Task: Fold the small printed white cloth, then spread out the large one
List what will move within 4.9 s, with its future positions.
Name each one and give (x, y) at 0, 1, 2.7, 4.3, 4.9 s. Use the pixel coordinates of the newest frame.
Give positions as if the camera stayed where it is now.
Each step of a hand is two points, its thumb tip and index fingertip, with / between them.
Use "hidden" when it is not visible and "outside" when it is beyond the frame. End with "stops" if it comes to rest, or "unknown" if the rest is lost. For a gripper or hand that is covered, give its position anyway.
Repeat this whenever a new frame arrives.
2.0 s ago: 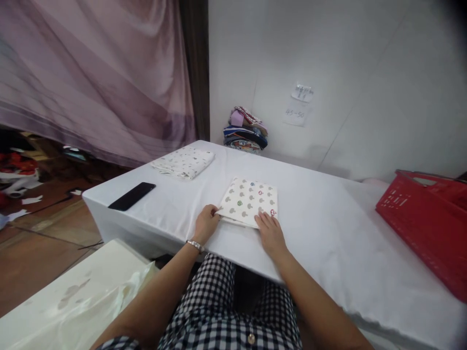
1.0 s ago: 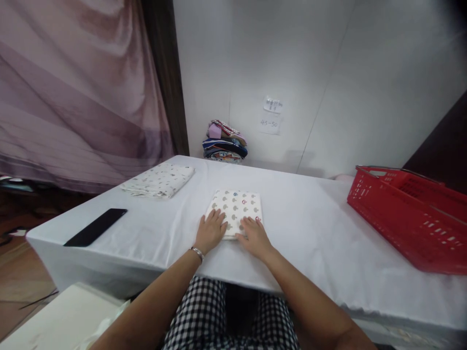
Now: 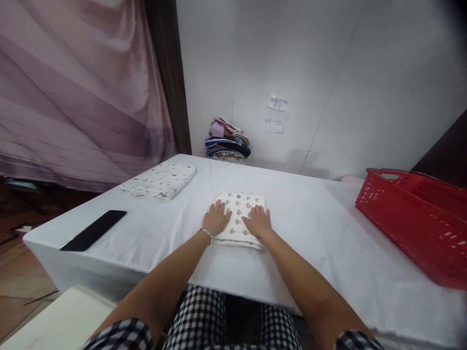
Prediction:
left hand: (230, 213)/(225, 204) (229, 213)/(226, 203) (219, 201)/(212, 199) (212, 211)/(207, 215) (208, 209)/(206, 214)
right hand: (243, 216)/(251, 208) (237, 216)/(244, 209) (261, 207)/(263, 201) (269, 219)/(268, 216) (268, 219)/(267, 216)

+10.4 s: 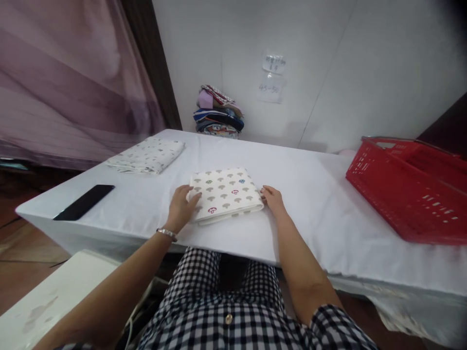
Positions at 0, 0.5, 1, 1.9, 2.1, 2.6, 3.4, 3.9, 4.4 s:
left hand: (199, 194)/(195, 189) (207, 215)/(212, 208) (224, 213)/(226, 207) (221, 209)/(225, 207) (222, 211)/(226, 208) (221, 210)/(228, 203) (215, 211)/(227, 205) (231, 209)/(234, 202) (232, 203)/(237, 201)
right hand: (262, 190)/(261, 187) (258, 208)/(255, 200) (252, 208)/(249, 203) (252, 203)/(247, 200) (252, 204)/(248, 202) (257, 201)/(252, 201) (260, 203)/(252, 203) (254, 204)/(250, 202) (249, 201)/(246, 201)

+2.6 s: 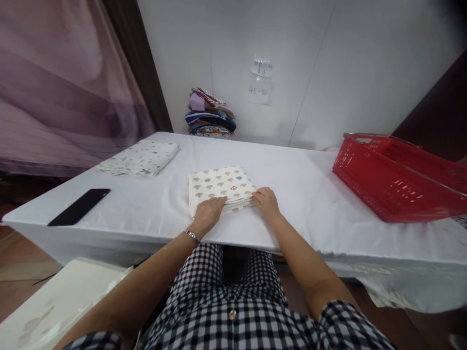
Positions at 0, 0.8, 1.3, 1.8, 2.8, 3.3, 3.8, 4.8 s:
small white mushroom-print cloth: (220, 188) (221, 187) (221, 189) (221, 188) (221, 188) (220, 189) (221, 189) (230, 197)
left hand: (221, 206)/(227, 199) (215, 207)/(226, 201) (230, 204)/(233, 197) (231, 199)/(235, 196) (210, 211)/(219, 203) (228, 211)/(233, 200) (223, 215)/(226, 202) unknown
right hand: (255, 196)/(250, 196) (257, 198)/(250, 198) (251, 198)/(248, 198) (247, 196)/(244, 197) (252, 201)/(245, 199) (252, 201)/(246, 199) (230, 213)/(228, 199) (259, 189)/(254, 189)

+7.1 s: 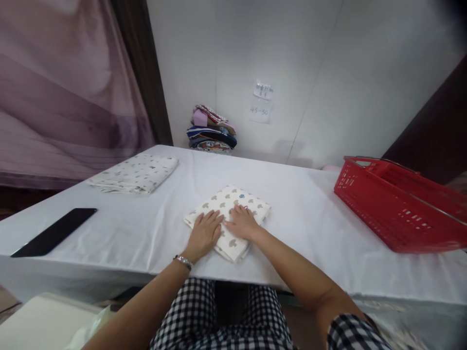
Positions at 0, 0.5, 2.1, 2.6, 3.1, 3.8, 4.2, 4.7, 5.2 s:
left hand: (218, 227)/(224, 217) (219, 227)/(224, 218) (216, 214)/(213, 203) (219, 216)/(214, 206) (210, 214)/(208, 214) (212, 215)/(208, 218) (212, 216)/(208, 219) (213, 191)/(208, 186) (211, 201)/(200, 192)

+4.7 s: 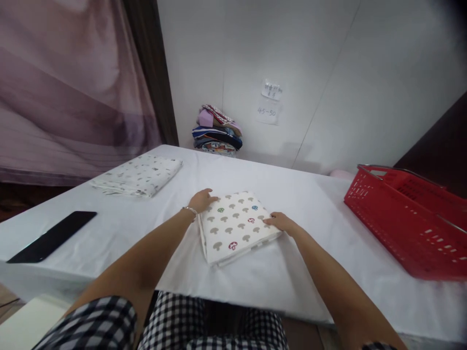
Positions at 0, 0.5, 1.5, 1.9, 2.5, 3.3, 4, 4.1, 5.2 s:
small white mushroom-print cloth: (236, 223) (238, 223) (240, 211) stops
left hand: (216, 198)/(211, 192) (214, 208)/(202, 198) (229, 234)/(231, 225) (246, 231)/(247, 225) (250, 230)/(251, 224) (248, 226)/(251, 224) (250, 228)/(252, 225) (252, 228)/(254, 224) (247, 232)/(252, 226)
right hand: (264, 221)/(266, 221) (265, 220)/(270, 222) (276, 231)/(271, 225) (273, 230)/(269, 225) (271, 226)/(266, 224) (269, 225)/(264, 223) (265, 226)/(262, 224) (264, 226)/(260, 224) (268, 227)/(261, 224)

